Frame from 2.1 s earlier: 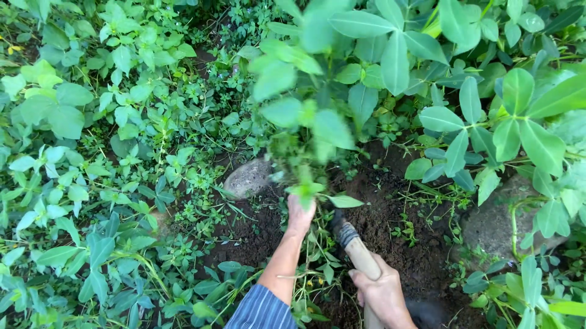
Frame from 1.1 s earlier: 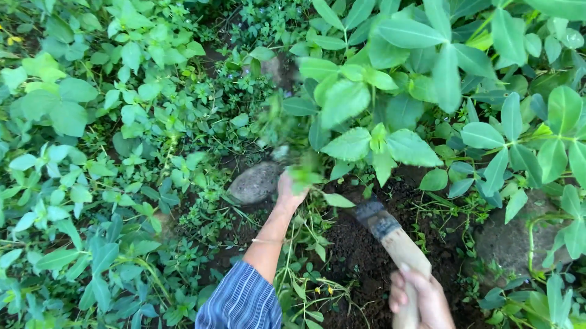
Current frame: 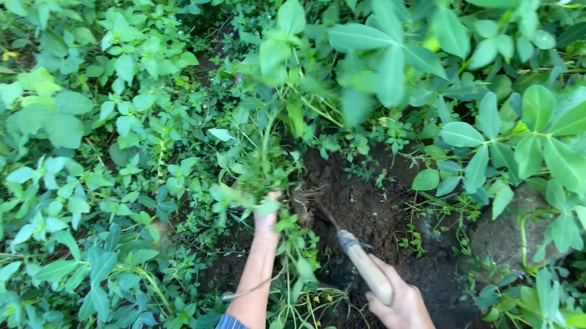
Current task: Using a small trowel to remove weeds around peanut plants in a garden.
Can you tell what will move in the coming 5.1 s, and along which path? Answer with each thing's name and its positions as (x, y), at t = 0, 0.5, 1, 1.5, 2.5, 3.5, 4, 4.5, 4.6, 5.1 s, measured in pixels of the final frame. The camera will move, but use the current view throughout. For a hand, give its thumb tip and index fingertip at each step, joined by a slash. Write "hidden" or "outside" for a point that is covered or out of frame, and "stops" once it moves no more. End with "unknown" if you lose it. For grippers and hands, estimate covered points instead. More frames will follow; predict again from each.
small trowel with wooden handle: (355, 252) (409, 244) (401, 225) (405, 219) (390, 224) (340, 225) outside (432, 309) (435, 313) outside
large bunch of leafy weeds: (270, 178) (301, 153) (345, 138) (343, 156) (255, 157) (303, 136) (368, 207) (403, 215) (398, 211) (416, 224)
left hand: (277, 195)/(279, 193) (314, 178)/(312, 176) (365, 165)/(351, 155) (356, 158)/(351, 154) (263, 170)/(260, 165) (314, 159)/(308, 158) (377, 223)/(376, 219) (391, 230)/(394, 218) (386, 229)/(387, 221) (395, 261)/(392, 234)
right hand: (368, 295)/(370, 252) (412, 281)/(415, 268) (403, 242)/(403, 245) (402, 234)/(403, 236) (388, 259)/(390, 249) (348, 255)/(359, 218) outside outside/(443, 320) outside/(442, 315) outside

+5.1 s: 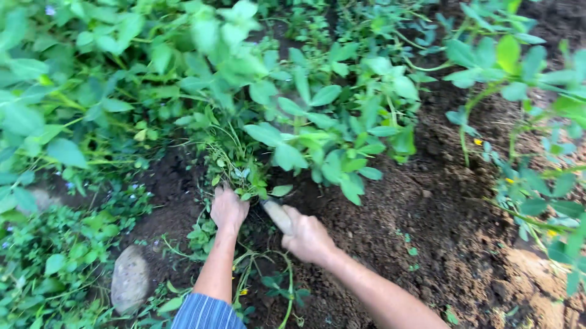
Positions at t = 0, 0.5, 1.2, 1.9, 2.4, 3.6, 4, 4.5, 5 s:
small trowel with wooden handle: (277, 216) (458, 242) (494, 301) outside (501, 325) outside outside outside outside
large bunch of leafy weeds: (236, 164) (349, 171) (404, 213) (475, 320) (448, 246) outside outside outside outside
left hand: (252, 197)/(236, 186) (383, 218)/(381, 217) (395, 242)/(398, 229) outside/(463, 322) (502, 269)/(502, 252) outside outside outside (460, 310)/(457, 303)
right hand: (291, 237)/(291, 205) (457, 273)/(444, 234) outside/(503, 323) outside outside outside outside outside outside

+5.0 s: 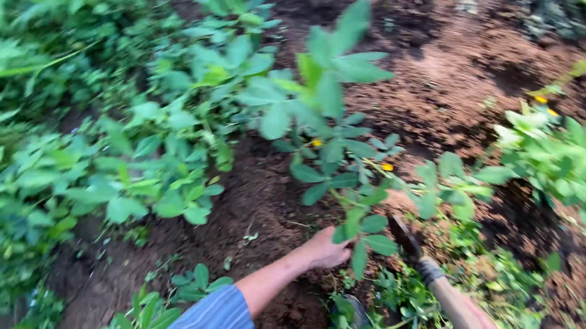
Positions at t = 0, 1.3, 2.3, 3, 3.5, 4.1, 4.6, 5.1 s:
small trowel with wooden handle: (434, 278) (228, 231) (176, 239) (148, 240) (112, 232) (116, 219) (128, 160) (185, 93)
small handful of weeds: hidden hidden hidden hidden hidden hidden (151, 209) (97, 106)
left hand: (346, 255)/(346, 250) (190, 215)/(188, 207) (142, 222)/(122, 214) (127, 234)/(112, 235) (132, 235)/(135, 231) (133, 241)/(136, 237) (171, 218)/(176, 211) (121, 111)/(127, 106)
right hand: outside/(412, 302) (236, 245)/(244, 249) (182, 256)/(191, 257) (152, 258)/(161, 257) (107, 249)/(120, 239) (109, 234)/(117, 229) (136, 173)/(152, 170) (190, 104)/(197, 101)

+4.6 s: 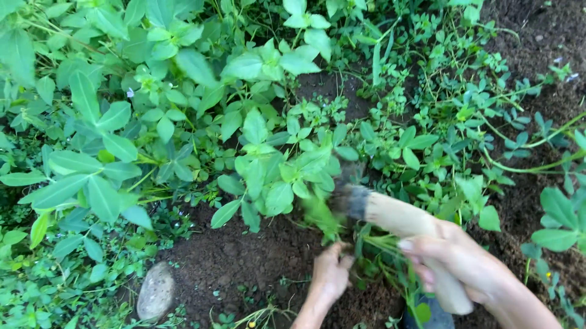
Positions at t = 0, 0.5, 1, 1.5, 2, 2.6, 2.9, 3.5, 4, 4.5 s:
small trowel with wooden handle: (389, 214) (460, 164) (480, 185) (501, 195) (481, 193) (508, 175) (509, 194) (468, 176) (475, 215) (473, 210)
small handful of weeds: (328, 224) (373, 109) (393, 163) (434, 179) (385, 136) (384, 118) (383, 114) (381, 105) (379, 97) hidden
left hand: (345, 255)/(347, 246) (392, 135)/(395, 129) (396, 189)/(396, 186) (454, 201)/(458, 198) (390, 173)/(396, 165) (377, 129)/(383, 124) (420, 141)/(414, 135) (408, 150)/(399, 155) (375, 125)/(367, 124) (405, 177)/(401, 168)
right hand: (401, 248)/(403, 242) (463, 186)/(461, 179) (495, 210)/(488, 191) (529, 233)/(526, 195) (509, 230)/(510, 204) (508, 204)/(516, 190) (514, 228)/(520, 216) (464, 190)/(464, 186) (480, 251)/(486, 234) (473, 233)/(475, 223)

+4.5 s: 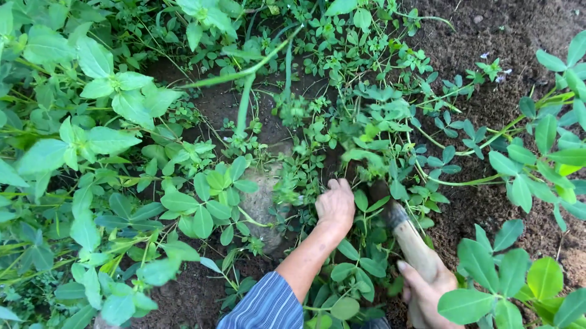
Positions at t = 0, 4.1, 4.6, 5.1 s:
small trowel with wooden handle: (405, 234) hidden hidden (396, 281)
left hand: (342, 195)/(338, 185) (315, 181)/(307, 181) (333, 193)/(324, 170) (331, 247)/(332, 211)

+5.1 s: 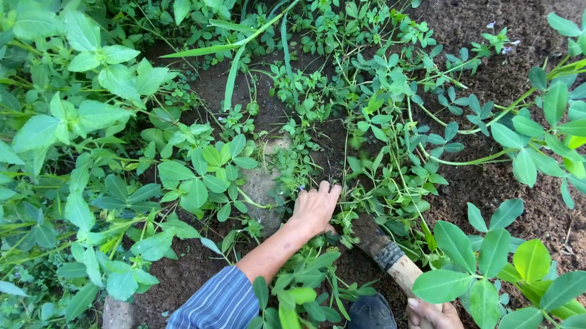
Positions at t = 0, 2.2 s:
small trowel with wooden handle: (397, 265) (405, 251)
left hand: (331, 230)/(332, 194) (357, 174)/(358, 170)
right hand: (411, 304)/(411, 294) (403, 293)/(409, 289)

